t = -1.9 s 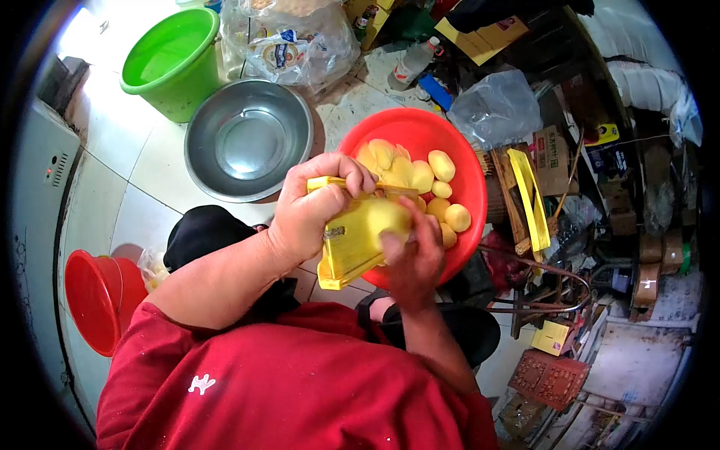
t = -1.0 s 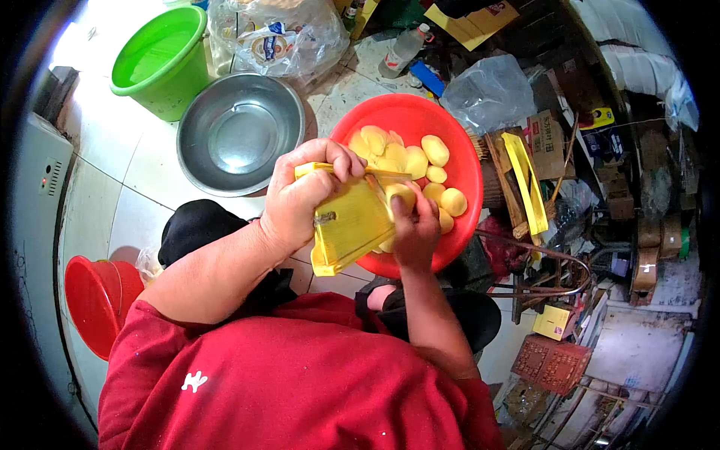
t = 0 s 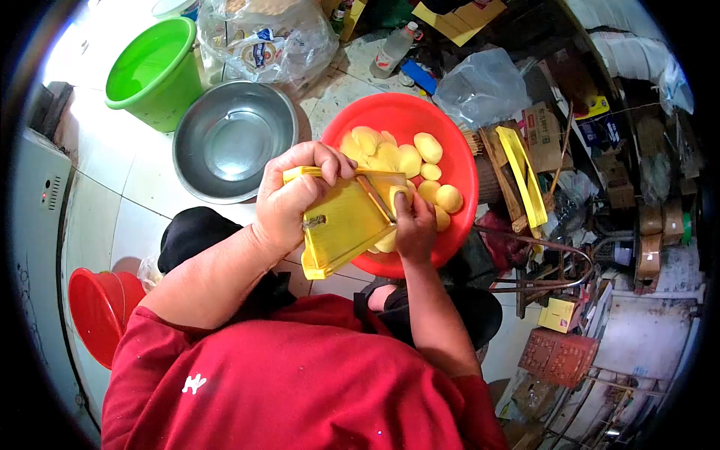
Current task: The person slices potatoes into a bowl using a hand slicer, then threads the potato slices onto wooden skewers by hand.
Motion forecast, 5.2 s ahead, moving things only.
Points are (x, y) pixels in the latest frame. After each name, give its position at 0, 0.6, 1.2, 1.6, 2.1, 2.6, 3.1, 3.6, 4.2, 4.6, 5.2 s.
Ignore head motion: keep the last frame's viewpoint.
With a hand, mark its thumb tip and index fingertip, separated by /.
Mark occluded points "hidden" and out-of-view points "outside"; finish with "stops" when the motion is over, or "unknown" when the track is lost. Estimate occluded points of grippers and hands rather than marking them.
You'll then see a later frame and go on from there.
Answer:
yellow hand slicer: (347, 222) (344, 225) (348, 223) (346, 222) (346, 221) (343, 219) (339, 215) (344, 220) (342, 223) (344, 216) (370, 201)
peeled potato: (399, 198) (365, 215) (397, 197) (393, 198) (394, 198) (383, 199) (375, 201) (388, 195) (385, 199) (391, 200) (319, 252)
right hand: (400, 195)/(405, 192) (381, 183)/(388, 196) (409, 171)/(411, 171) (403, 173)/(404, 173) (407, 175)/(408, 169) (393, 172)/(394, 160) (386, 173)/(387, 158) (401, 170)/(400, 160) (394, 173)/(393, 164) (402, 180)/(397, 176) (307, 253)/(319, 233)

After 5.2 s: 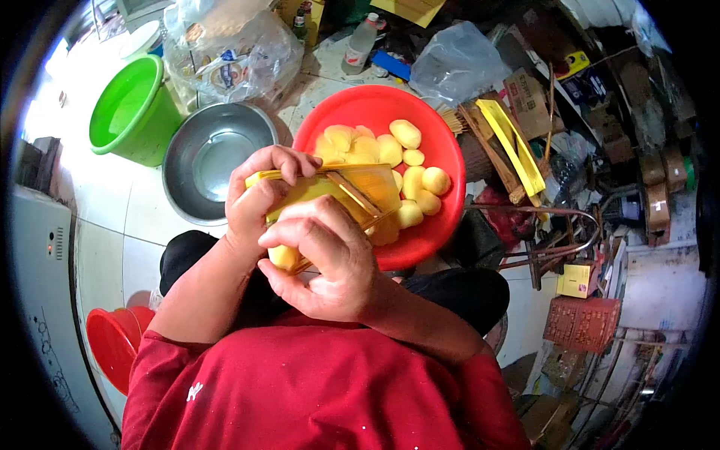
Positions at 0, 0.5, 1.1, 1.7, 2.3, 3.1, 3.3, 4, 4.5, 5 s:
yellow hand slicer: (332, 197) (333, 210) (335, 207) (327, 207) (317, 204) (323, 187) (320, 185) (298, 192) (304, 195) (302, 197)
peeled potato: (283, 255) (511, 249) hidden hidden hidden hidden hidden hidden hidden hidden
peeled potato: (428, 202) (428, 202) (428, 202) (423, 192) (384, 193) (421, 191) (396, 178) (338, 182) (364, 171) (367, 169)
left hand: (278, 190)/(293, 181) (265, 163)/(287, 169) (272, 168)/(289, 170) (277, 179)/(292, 172) (272, 160)/(289, 169) (269, 159)/(283, 155) (272, 153)/(285, 155) (268, 159)/(283, 160) (268, 165)/(283, 166) (270, 168)/(284, 167)
right hand: (275, 258)/(277, 237) (507, 244)/(510, 238) (440, 215)/(437, 199) (425, 207)/(430, 180) (382, 206)/(383, 177) (430, 193)/(421, 188) (405, 181)/(401, 166) (351, 193)/(356, 160) (367, 173)/(378, 151) (371, 168)/(380, 151)

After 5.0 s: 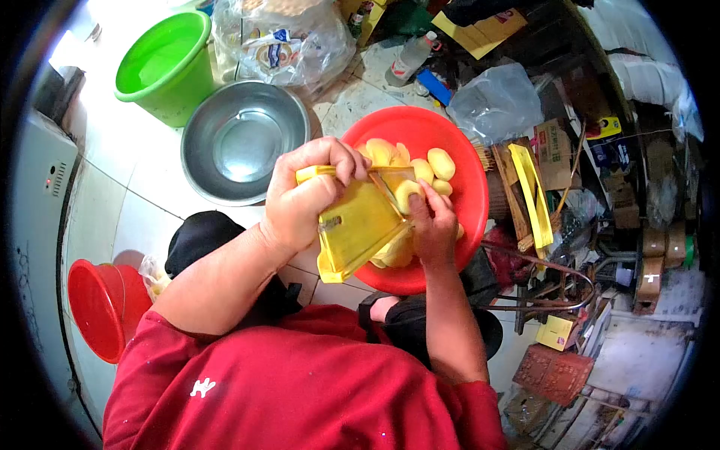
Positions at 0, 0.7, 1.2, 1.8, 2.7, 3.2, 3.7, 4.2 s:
peeled potato: (408, 197) (407, 198) (383, 213) (396, 203) (392, 207) (407, 200) (388, 203) (409, 204)
left hand: (337, 186)/(343, 184) (337, 191)/(345, 184) (338, 198)/(347, 191) (335, 197)/(345, 190) (338, 201)/(347, 193) (336, 195)/(344, 191) (334, 193)/(343, 187) (345, 202)/(349, 197)
right hand: (412, 197)/(422, 181) (412, 196)/(420, 185) (393, 219)/(399, 192) (399, 200)/(408, 197) (399, 203)/(406, 200) (408, 195)/(408, 197) (395, 204)/(400, 202) (412, 196)/(412, 200)

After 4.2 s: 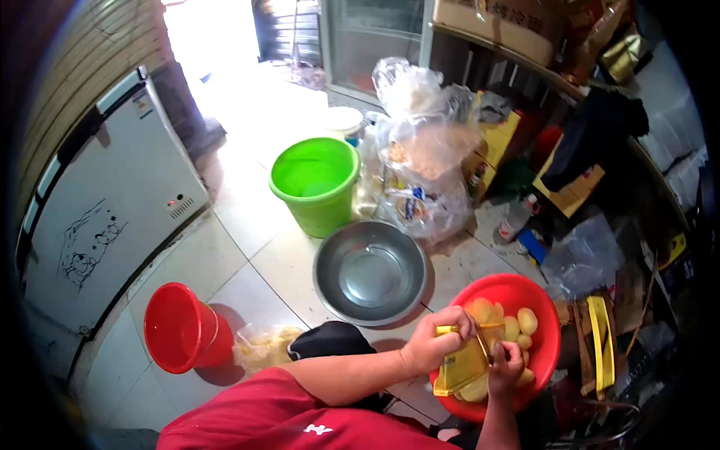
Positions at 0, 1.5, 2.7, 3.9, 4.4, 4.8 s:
yellow hand slicer: (465, 360) (456, 366) (449, 334) (608, 350) (608, 362) (610, 358)
peeled potato: (495, 350) hidden outside hidden hidden hidden
left hand: (459, 342)/(462, 339) (457, 342)/(456, 338) (441, 324)/(446, 323) unknown
right hand: (498, 344)/(498, 348) (496, 318)/(494, 310) outside/(569, 448) (586, 412)/(588, 404) (603, 387)/(601, 391) (609, 389)/(607, 392)

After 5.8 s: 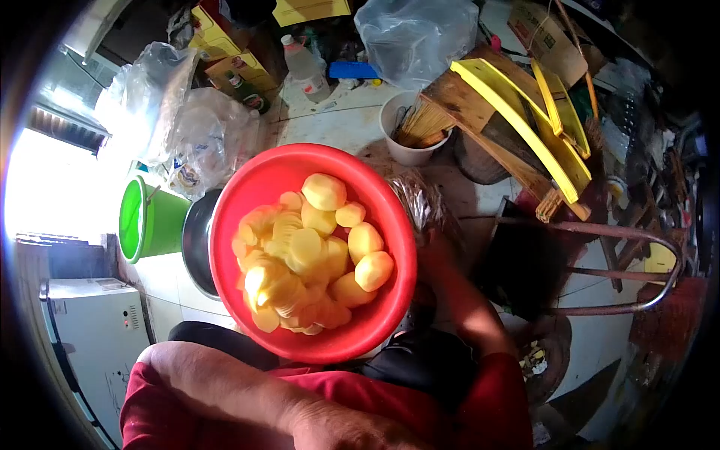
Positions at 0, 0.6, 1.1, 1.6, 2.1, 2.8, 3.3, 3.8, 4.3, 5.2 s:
clear plastic bag of skewers: (419, 206) (456, 240) (377, 184) (317, 144) (287, 142) stops
white tub of skewers: (415, 126) (415, 126) (415, 126) (412, 121) (409, 116) (413, 157) (449, 241) (452, 269) stops
bunch of wooden skewers: hidden hidden hidden hidden hidden hidden hidden hidden (448, 266) (244, 331)
left hand: outside (246, 402)/(237, 397) (231, 346)/(230, 342) (213, 349)/(212, 344) (226, 344)/(226, 335) (243, 337)/(249, 326) (264, 346)/(272, 336) (267, 332)/(273, 319) (259, 342)/(262, 332) (234, 320)/(245, 325)
right hand: (413, 242)/(428, 227) (450, 229)/(444, 228) (407, 178)/(410, 184) (302, 137)/(296, 134) (411, 175)/(409, 159) (409, 214)/(408, 203) (406, 293)/(398, 286) (453, 250)/(458, 240) (461, 270)/(466, 265) (271, 364)/(266, 359)

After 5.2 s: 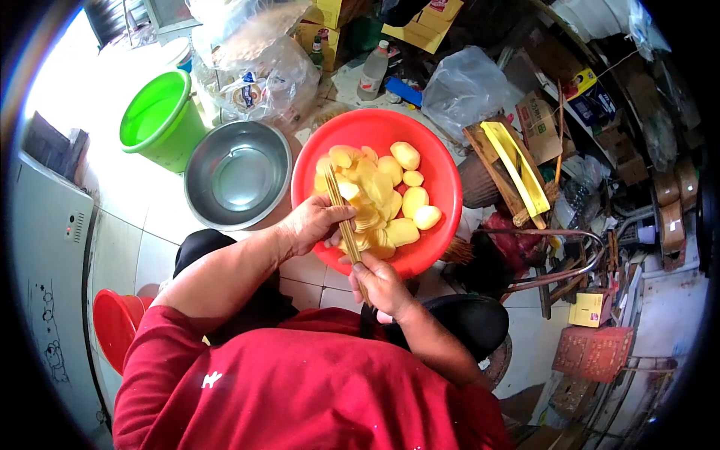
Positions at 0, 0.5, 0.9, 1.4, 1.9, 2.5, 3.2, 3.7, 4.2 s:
bunch of wooden skewers: (344, 225) (430, 219) (447, 215) (446, 222) (420, 216) (400, 207) (368, 225) (372, 225) (375, 222)
thin potato slice: hidden hidden hidden hidden hidden (338, 177) (325, 182) (333, 174) (333, 163)
left hand: (353, 207)/(353, 217) (380, 168)/(370, 157) (388, 204)/(387, 195) (345, 171)/(353, 164) (329, 189)/(337, 173) (326, 191)/(326, 180) (330, 159)/(333, 160) (332, 169)/(331, 156) (332, 157)/(335, 148)
right hand: (353, 265)/(342, 263) (416, 239)/(406, 233) (433, 243)/(424, 235) (433, 250)/(423, 244) (406, 246)/(397, 241) (390, 237)/(383, 233) (360, 257)/(359, 257) stops

